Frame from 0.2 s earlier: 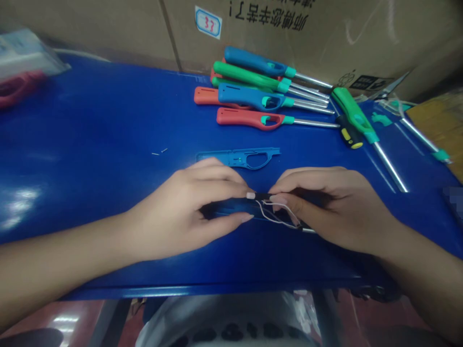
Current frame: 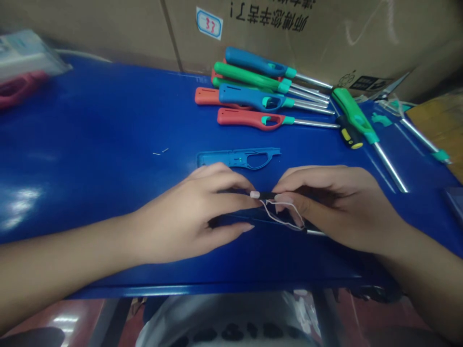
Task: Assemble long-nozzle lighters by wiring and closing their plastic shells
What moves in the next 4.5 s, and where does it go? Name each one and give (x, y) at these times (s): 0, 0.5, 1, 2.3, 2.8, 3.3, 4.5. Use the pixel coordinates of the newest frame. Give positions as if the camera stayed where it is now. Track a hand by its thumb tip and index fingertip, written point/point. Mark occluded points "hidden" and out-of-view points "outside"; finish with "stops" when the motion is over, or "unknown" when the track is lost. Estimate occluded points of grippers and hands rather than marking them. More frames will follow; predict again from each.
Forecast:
metal nozzle with white wires and black igniter: (276, 206) (278, 211) (278, 209) (282, 218) (281, 214) (279, 222) (275, 215)
blue lighter shell half: (242, 215) (244, 207) (237, 202) stops
left hand: (247, 222)/(263, 210) (245, 229)/(262, 229) (248, 206)/(245, 199) (252, 215)/(259, 208) (246, 215)/(261, 205) (251, 221)/(268, 213) (255, 219)/(266, 216)
right hand: (274, 197)/(276, 209) (270, 200)/(274, 210) (270, 199)/(276, 216) (275, 212)/(282, 218) (271, 203)/(278, 208) (270, 217)/(271, 223) (267, 217)/(258, 217)

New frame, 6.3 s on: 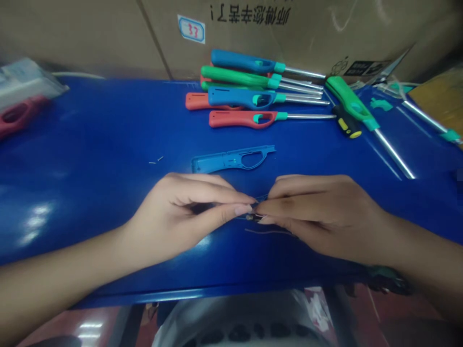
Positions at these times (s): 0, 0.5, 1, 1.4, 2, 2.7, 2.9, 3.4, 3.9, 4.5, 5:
metal nozzle with white wires and black igniter: (258, 214) (260, 214) (261, 211) (260, 212) (266, 213) (267, 216) (266, 216) (269, 217) (265, 216) (265, 217) (273, 220)
left hand: (245, 209)/(261, 208) (247, 212)/(257, 212) (248, 212)/(256, 207) (247, 215)/(255, 209) (247, 212)/(252, 208) (248, 214)/(253, 209) (247, 215)/(254, 209) (250, 215)/(260, 211) (251, 216)/(255, 217) (250, 224)/(260, 212) (249, 220)/(255, 218)
right hand: (267, 214)/(255, 224) (265, 214)/(257, 219) (267, 210)/(254, 218) (262, 214)/(255, 221) (269, 207)/(260, 213) (261, 226)/(254, 219) (260, 220)/(254, 221) (263, 216)/(260, 225) (261, 215)/(258, 223) (261, 218)/(259, 222) (268, 220)/(275, 222)

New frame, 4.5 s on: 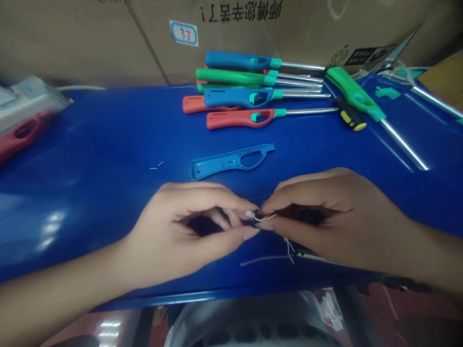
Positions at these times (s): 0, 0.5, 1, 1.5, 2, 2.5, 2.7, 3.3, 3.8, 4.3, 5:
metal nozzle with white wires and black igniter: (265, 219) (273, 221) (276, 230) (274, 229) (275, 234) (268, 220) (265, 218) (260, 212) (259, 216) (254, 220) (250, 218)
left hand: (251, 226)/(259, 214) (249, 222)/(254, 220) (249, 229)/(257, 230) (251, 232)/(261, 233) (251, 232)/(260, 231) (248, 224)/(258, 221) (251, 228)/(262, 216) (251, 219)/(258, 206) (249, 217)/(249, 215) stops
right hand: (261, 220)/(260, 224) (269, 222)/(276, 223) (266, 230)/(276, 228) (258, 224)/(276, 225) (265, 227)/(281, 240) (257, 231)/(268, 234) (263, 221)/(267, 230) (264, 215)/(261, 217) (259, 233)/(272, 221) (267, 227)/(260, 234) (261, 221)/(258, 230)

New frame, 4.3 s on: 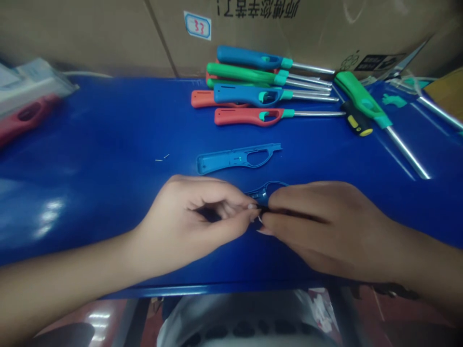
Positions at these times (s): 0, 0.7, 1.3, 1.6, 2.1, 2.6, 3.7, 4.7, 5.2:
metal nozzle with white wires and black igniter: (259, 217) (256, 215) (282, 218) (294, 207) (297, 203) (264, 200) (278, 196) (275, 174) (266, 185)
blue lighter shell half: (260, 195) (260, 195) (243, 203) (246, 201) (251, 197) (223, 200) stops
left hand: (252, 212)/(253, 214) (253, 211)/(255, 213) (255, 212)/(269, 189) (245, 215)/(265, 190) (235, 205)/(263, 188) (258, 208)/(267, 187) (254, 195)/(251, 211) (243, 171)/(259, 152) (243, 196)/(248, 201)
right hand: (272, 224)/(264, 231) (267, 218)/(262, 227) (275, 202)/(273, 202) (287, 191)/(284, 189) (292, 180)/(289, 180) (274, 202)/(259, 198) (292, 197)/(300, 201) (284, 177)/(288, 181) (281, 184)/(279, 190)

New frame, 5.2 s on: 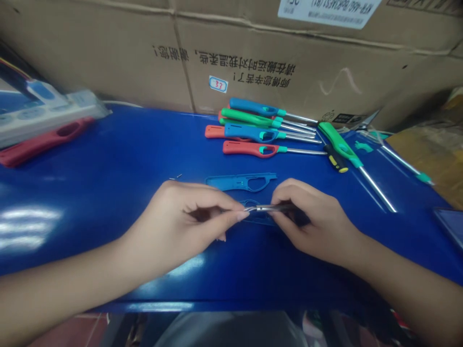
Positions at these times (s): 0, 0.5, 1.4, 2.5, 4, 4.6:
metal nozzle with white wires and black igniter: (263, 207) (258, 214) (257, 220) (271, 189) (265, 215) (261, 210)
left hand: (245, 214)/(249, 219) (240, 221)/(245, 228) (241, 226)/(246, 222) (230, 198)/(233, 185) (249, 208)/(247, 210) (247, 216)/(255, 203)
right hand: (275, 208)/(274, 212) (273, 214)/(266, 216) (274, 220)/(269, 228) (285, 195)/(287, 198) (265, 222)/(264, 220) (271, 208)/(273, 222)

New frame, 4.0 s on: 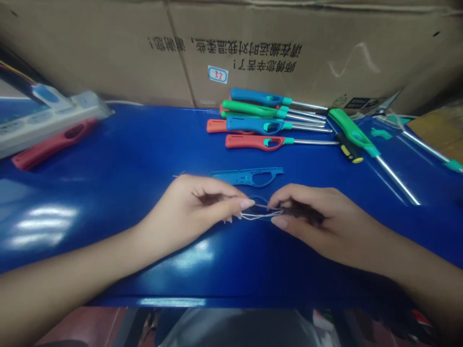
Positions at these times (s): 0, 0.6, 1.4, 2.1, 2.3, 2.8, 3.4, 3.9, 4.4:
metal nozzle with white wires and black igniter: (271, 212) (267, 207) (266, 218) (271, 208) (274, 207) (260, 222) (263, 214) (269, 224) (270, 218)
left hand: (253, 204)/(252, 207) (252, 213)/(260, 199) (259, 217)/(261, 210) (245, 201)/(252, 196) (244, 202)/(251, 196) (250, 203)/(254, 199) (259, 199)/(258, 195) (264, 216)/(272, 212) (258, 209)/(269, 201)
right hand: (271, 219)/(270, 217) (277, 204)/(279, 219) (280, 217)/(270, 224) (281, 210)/(279, 211) (278, 214)/(277, 210) (271, 230)/(271, 234) (277, 217)/(277, 222) (269, 232)/(272, 230) (275, 223)/(277, 229)

